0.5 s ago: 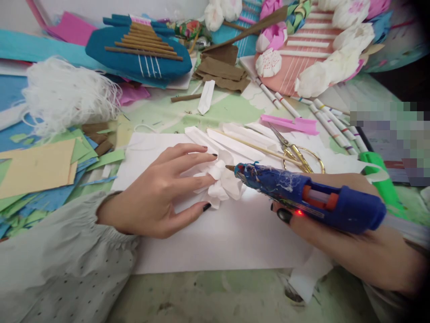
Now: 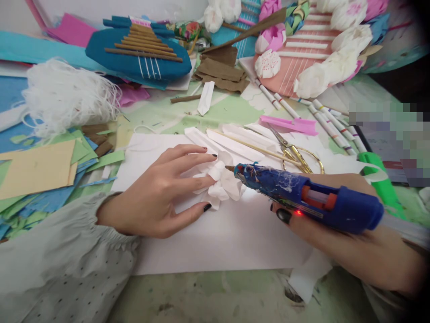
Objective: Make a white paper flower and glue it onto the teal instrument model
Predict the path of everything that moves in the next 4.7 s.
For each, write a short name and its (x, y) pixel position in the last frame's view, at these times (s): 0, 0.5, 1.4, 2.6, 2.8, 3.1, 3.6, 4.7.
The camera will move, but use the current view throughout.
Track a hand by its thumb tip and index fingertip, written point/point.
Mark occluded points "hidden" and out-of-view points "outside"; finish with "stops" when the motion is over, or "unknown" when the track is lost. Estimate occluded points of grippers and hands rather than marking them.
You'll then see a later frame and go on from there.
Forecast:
blue hot glue gun: hidden (302, 195) (294, 198) (296, 200) (299, 202) (294, 204) (283, 213) (281, 211)
white paper flower: (220, 182) (220, 183) (215, 183) (219, 202) (218, 201) (213, 194) (210, 193) (206, 193)
left hand: (202, 201)/(222, 186) (202, 201)/(221, 189) (205, 191)/(211, 193) (201, 222)/(202, 224) (204, 208)/(206, 214) (202, 189)/(209, 192) (205, 180)/(209, 180) (205, 203)/(207, 206)

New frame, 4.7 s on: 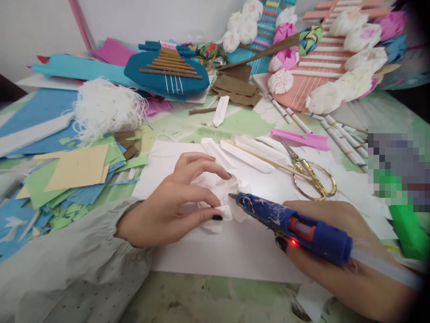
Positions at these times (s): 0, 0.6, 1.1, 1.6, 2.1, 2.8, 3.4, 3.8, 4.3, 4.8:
blue hot glue gun: (290, 224) (286, 227) (288, 222) (286, 210) (284, 207) (277, 206) (274, 203) (272, 205) (272, 204) (283, 209)
white paper flower: (219, 200) (213, 198) (214, 194) (213, 194) (215, 189) (214, 186) (213, 186) (212, 185) (211, 186) (214, 187)
left hand: (217, 209)/(219, 213) (210, 197)/(202, 201) (208, 191)/(203, 196) (202, 187)/(204, 195) (206, 182)/(209, 185) (206, 175)/(206, 181) (206, 175)/(205, 179) (205, 174)/(203, 179) (205, 174)/(203, 179) (207, 178)/(206, 181)
right hand: (283, 241)/(298, 250) (280, 243)/(289, 256) (282, 235)/(291, 252) (273, 223)/(283, 240) (276, 220)/(269, 231) (256, 217)/(271, 227) (251, 212)/(269, 224) (252, 213)/(272, 225) (251, 213)/(268, 226) (261, 218)/(281, 232)

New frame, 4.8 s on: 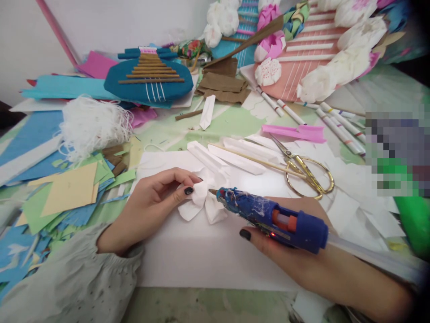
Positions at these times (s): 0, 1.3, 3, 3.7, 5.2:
blue hot glue gun: (270, 217) (269, 215) (302, 203) (306, 211) (300, 209)
white paper flower: (201, 197) (203, 194) (216, 191) (221, 201) (227, 210)
left hand: (193, 189)/(193, 191) (195, 186)/(195, 194) (201, 207)/(214, 186) (213, 220)/(225, 189) (226, 254)/(205, 235)
right hand: (248, 229)/(270, 243) (246, 226)/(266, 240) (263, 215)/(266, 221) (264, 231)/(263, 227) (274, 239)/(268, 253)

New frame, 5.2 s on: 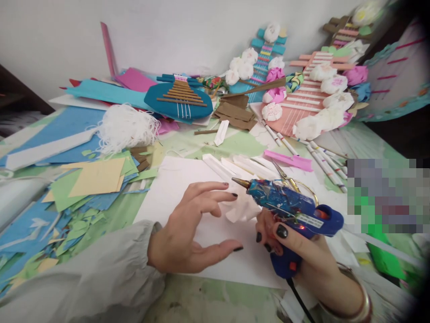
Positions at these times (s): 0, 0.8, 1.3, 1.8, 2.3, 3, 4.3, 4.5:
blue hot glue gun: (292, 209) (288, 211) (308, 196) (278, 206) (271, 204) (277, 203) (292, 197) (285, 197)
white paper flower: (241, 206) (236, 216) (228, 204) (227, 207) (230, 208) (229, 205) stops
left hand: (235, 241)/(228, 218) (224, 221)/(237, 217) (213, 232)/(234, 214) (225, 217)/(230, 214) (224, 215)/(232, 221) (220, 217)/(228, 222) (217, 213)/(222, 217) (217, 208)/(221, 211)
right hand: (274, 227)/(268, 242) (277, 236)/(266, 253) (287, 210)/(286, 220) (250, 217)/(249, 208) (245, 216)/(244, 214) (248, 216)/(251, 218) (271, 213)/(269, 205) (267, 211)/(262, 198)

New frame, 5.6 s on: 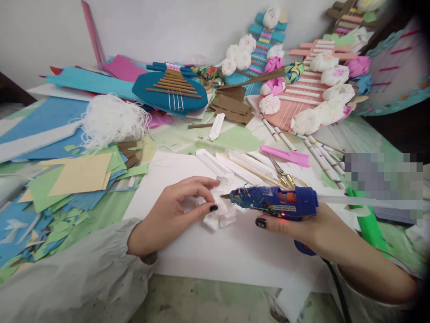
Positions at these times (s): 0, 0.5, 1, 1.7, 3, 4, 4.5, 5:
blue hot glue gun: (276, 201) (279, 204) (290, 200) (295, 199) (303, 196) (294, 215) (283, 219) (281, 227)
white paper flower: (219, 205) (220, 206) (224, 206) (225, 205) (227, 198) (217, 218) (216, 223) (215, 221)
left hand: (213, 204)/(213, 206) (213, 205)/(213, 207) (216, 200)/(214, 202) (213, 197)/(217, 198) (228, 212)/(228, 195) (212, 214)/(212, 219) (207, 219)/(209, 223) (209, 230)/(213, 236)
right hand: (258, 218)/(250, 199) (261, 221)/(249, 203) (270, 216)/(259, 197) (272, 217)/(261, 198) (275, 212)/(275, 202) (271, 236)/(267, 214) (263, 240)/(263, 222) (263, 250)/(262, 219)

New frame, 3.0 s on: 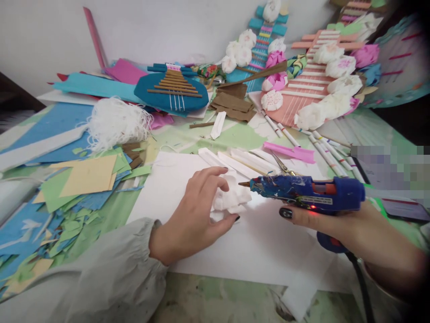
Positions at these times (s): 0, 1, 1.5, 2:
blue hot glue gun: (307, 193) (298, 212) (287, 216) (285, 225)
white paper flower: (230, 196) (219, 216) (219, 221) (217, 219)
left hand: (231, 211)/(230, 193) (214, 212)/(214, 217) (210, 217)/(212, 221) (212, 228)/(216, 234)
right hand: (278, 209)/(278, 199) (275, 233)/(271, 212) (267, 238)/(267, 219) (267, 248)/(265, 216)

